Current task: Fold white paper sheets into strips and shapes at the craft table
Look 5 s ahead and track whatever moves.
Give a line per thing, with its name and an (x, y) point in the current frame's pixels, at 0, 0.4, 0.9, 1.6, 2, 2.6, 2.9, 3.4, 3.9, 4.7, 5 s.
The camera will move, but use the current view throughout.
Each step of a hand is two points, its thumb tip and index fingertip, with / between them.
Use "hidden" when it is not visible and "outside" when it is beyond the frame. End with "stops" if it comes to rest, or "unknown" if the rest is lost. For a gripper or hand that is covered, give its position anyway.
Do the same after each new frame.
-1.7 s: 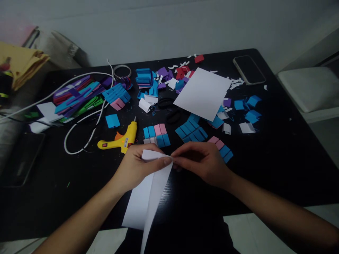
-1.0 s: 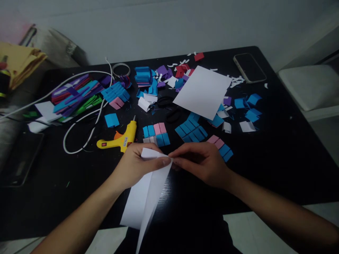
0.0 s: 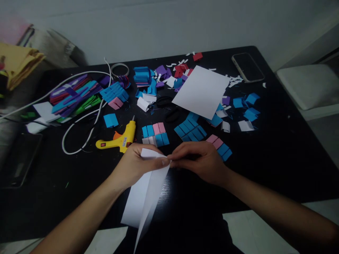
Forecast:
folded white paper sheet: (146, 189) (145, 189) (146, 189) (146, 188) (146, 189) (145, 190) (146, 188) (146, 189) (148, 191) (149, 191) (152, 193)
left hand: (170, 161)/(167, 161) (170, 161)/(166, 161) (170, 160)/(166, 161) (169, 159)/(165, 160) (169, 159)/(166, 160) (169, 160)/(165, 161) (168, 159)/(165, 160) (168, 158)/(164, 159) (170, 158)/(165, 162) (165, 151)/(163, 158) (169, 155)/(168, 160)
right hand: (170, 166)/(168, 159) (169, 166)/(167, 158) (170, 165)/(168, 158) (169, 165)/(169, 157) (169, 164)/(169, 157) (169, 164)/(168, 157) (169, 164)/(169, 157) (169, 164)/(169, 156) (171, 158)/(172, 163) (173, 152)/(174, 157) (170, 154)/(171, 158)

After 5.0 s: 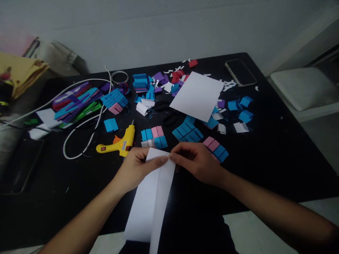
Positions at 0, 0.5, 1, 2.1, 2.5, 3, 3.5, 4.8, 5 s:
folded white paper sheet: (151, 195) (162, 150) (152, 132) (183, 183) (183, 183) (184, 187) (186, 190) (187, 192) (188, 193)
left hand: (167, 158)/(166, 162) (158, 167)/(157, 166) (115, 128)/(108, 120) (169, 155)/(165, 160) (169, 155)/(165, 163) (169, 160)/(165, 150) (165, 158)/(166, 149) (159, 151)/(160, 161) (164, 159)/(161, 166)
right hand: (168, 156)/(170, 160) (192, 123)/(191, 129) (200, 149)/(194, 131) (166, 153)/(167, 147) (166, 153)/(166, 145) (165, 154)/(170, 149) (167, 155)/(170, 150) (165, 157)/(169, 153) (164, 160)/(168, 155)

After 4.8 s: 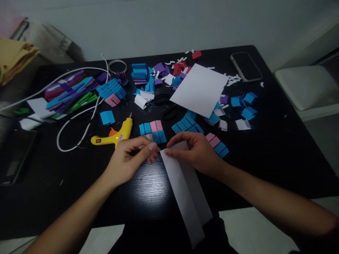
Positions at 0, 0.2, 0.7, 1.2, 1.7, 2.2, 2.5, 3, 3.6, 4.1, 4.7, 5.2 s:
folded white paper sheet: (185, 189) (186, 189) (184, 182) (182, 177) (182, 183) (156, 170) (157, 170) stops
left hand: (157, 146)/(158, 156) (163, 154)/(159, 162) (159, 149)/(156, 158) (154, 146)/(152, 154) (157, 151)/(152, 158) (128, 169)/(123, 179) (127, 174)/(122, 179) (147, 190)/(156, 181) (150, 190)/(156, 183) (150, 191)/(159, 183) (150, 194)/(161, 183) (152, 196)/(162, 182)
right hand: (163, 153)/(167, 148) (162, 155)/(167, 150) (163, 151)/(165, 141) (162, 156)/(163, 148) (156, 175)/(159, 160) (170, 172)/(159, 167) (171, 183)/(163, 184) (171, 192)/(160, 183) (170, 191)/(160, 187) (173, 194)/(162, 186) (171, 193)/(163, 184) (174, 185)/(164, 176)

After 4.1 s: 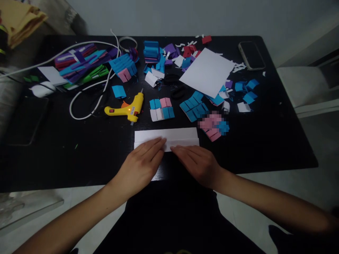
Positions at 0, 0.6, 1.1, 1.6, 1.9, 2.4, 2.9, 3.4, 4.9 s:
left hand: (159, 155)/(167, 151) (159, 157)/(169, 150) (160, 160)/(169, 150) (160, 159)/(169, 151) (161, 160)/(170, 152) (161, 162)/(173, 150) (160, 160)/(171, 151) (162, 160)/(172, 154) (171, 161)/(167, 142)
right hand: (179, 158)/(170, 151) (178, 157)/(171, 151) (180, 153)/(171, 145) (182, 152)/(173, 141) (186, 154)/(178, 149) (184, 152)/(177, 145) (189, 150)/(183, 140) (196, 151)/(191, 141) (182, 154)/(175, 142)

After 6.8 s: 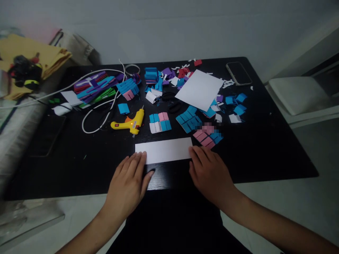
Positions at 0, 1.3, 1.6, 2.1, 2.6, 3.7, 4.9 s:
folded white paper sheet: (164, 151) (163, 151) (163, 149) (165, 151) (161, 153) (167, 153) (157, 151)
left hand: (154, 171)/(149, 152) (144, 168)/(143, 154) (166, 156)/(164, 159) (143, 153)/(138, 158) (125, 155)/(128, 153) (130, 146)/(138, 145) (173, 132)/(169, 136)
right hand: (192, 160)/(188, 148) (193, 146)/(199, 157) (177, 154)/(180, 160) (179, 153)/(179, 157) (166, 178)/(163, 161) (173, 160)/(175, 152) (172, 134)/(173, 129)

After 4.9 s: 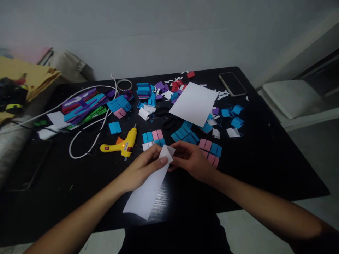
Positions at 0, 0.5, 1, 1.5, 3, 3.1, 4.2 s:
folded white paper sheet: (150, 183) (143, 186) (148, 186) (150, 191) (144, 188) stops
left hand: (168, 157)/(164, 160) (153, 155)/(167, 161) (171, 172)/(169, 168) (167, 161)/(165, 168) (164, 159)/(162, 166) (164, 159)/(163, 166) (166, 162)/(164, 168)
right hand: (166, 161)/(168, 152) (167, 163)/(169, 155) (171, 152)/(168, 152) (165, 160)/(165, 155) (166, 166)/(165, 157) (167, 166)/(165, 158) (167, 168)/(166, 161)

